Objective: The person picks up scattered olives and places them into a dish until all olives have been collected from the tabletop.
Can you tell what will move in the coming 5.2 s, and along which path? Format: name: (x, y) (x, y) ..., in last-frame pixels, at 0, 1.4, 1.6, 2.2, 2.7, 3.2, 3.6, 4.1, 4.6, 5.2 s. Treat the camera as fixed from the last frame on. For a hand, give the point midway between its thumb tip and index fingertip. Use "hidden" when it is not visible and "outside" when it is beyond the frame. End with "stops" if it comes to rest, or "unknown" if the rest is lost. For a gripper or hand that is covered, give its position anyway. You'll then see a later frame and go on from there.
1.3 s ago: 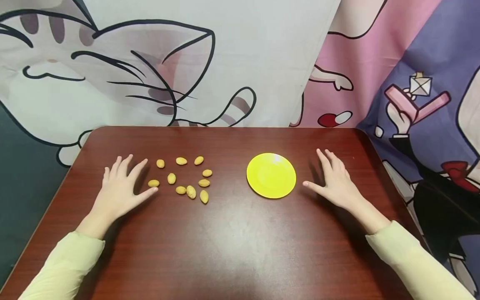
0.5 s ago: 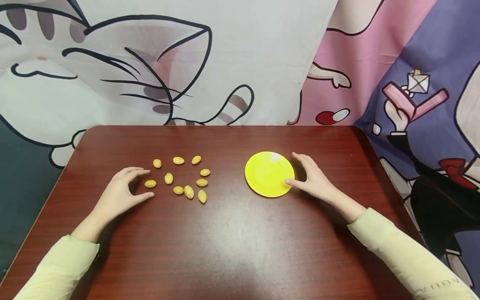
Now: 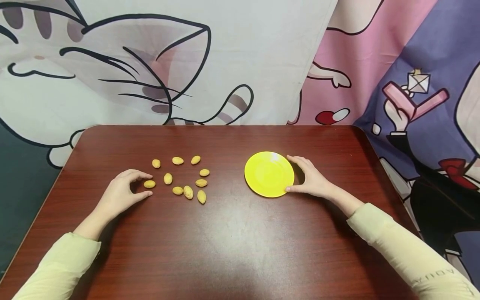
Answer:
yellow olive: (149, 184) (180, 176) (190, 175) (221, 169) (248, 169) (266, 168) (269, 171) stops
left hand: (149, 186) (180, 178) (189, 177) (222, 170) (249, 170) (269, 171) (271, 173) (271, 175) (262, 165) (235, 153)

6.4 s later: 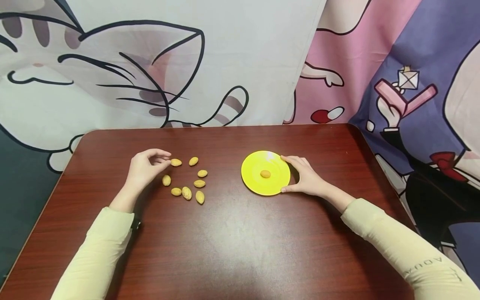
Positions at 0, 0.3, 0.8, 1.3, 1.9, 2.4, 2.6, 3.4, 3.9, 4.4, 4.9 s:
yellow olive: (154, 166) (154, 166) (154, 166) (155, 165) (155, 164) (166, 161) (175, 161) (216, 166) (240, 170) (255, 174) (257, 176)
left hand: (167, 159) (156, 158) (153, 161) (153, 164) (154, 164) (165, 160) (173, 162) (216, 167) (241, 172) (256, 175) (258, 177)

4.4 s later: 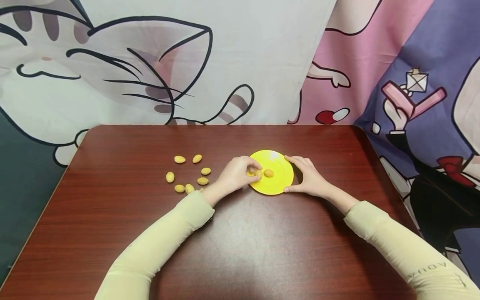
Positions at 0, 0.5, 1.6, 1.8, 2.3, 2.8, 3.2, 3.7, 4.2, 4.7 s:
left hand: (260, 174) (262, 176) (252, 168) (244, 165) (221, 158) (197, 154) (185, 152) (181, 155) stops

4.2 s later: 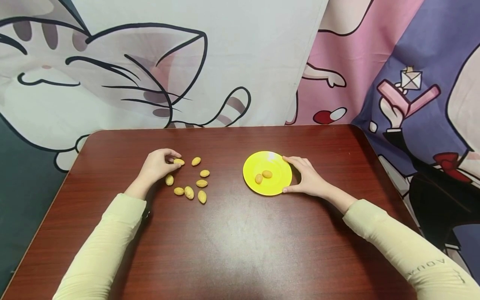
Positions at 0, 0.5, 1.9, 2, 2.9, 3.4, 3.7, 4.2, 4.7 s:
yellow olive: (179, 162) (180, 160) (231, 160) (235, 161) (265, 175) (265, 179) (266, 182) stops
left hand: (178, 161) (179, 161) (232, 161) (237, 162) (266, 177) (266, 180) (268, 182) (264, 178) (250, 169)

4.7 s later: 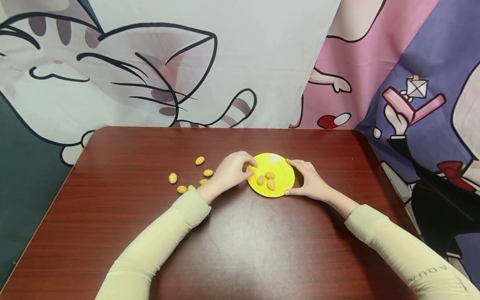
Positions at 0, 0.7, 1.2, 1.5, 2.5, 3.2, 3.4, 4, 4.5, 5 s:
yellow olive: (200, 161) (200, 161) (200, 161) (200, 161) (201, 160) (200, 157) (205, 156) (217, 157) (231, 161) (244, 167)
left hand: (254, 170) (223, 159) (207, 155) (202, 154) (199, 160) (200, 157) (203, 156) (217, 158) (231, 162) (245, 168)

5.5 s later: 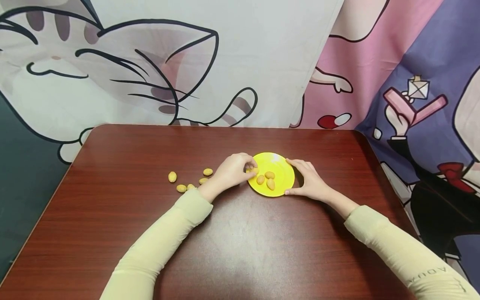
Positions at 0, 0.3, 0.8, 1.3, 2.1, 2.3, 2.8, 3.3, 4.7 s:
left hand: (255, 172) (256, 174) (258, 177) (257, 175) (233, 168) (226, 168) (214, 168) stops

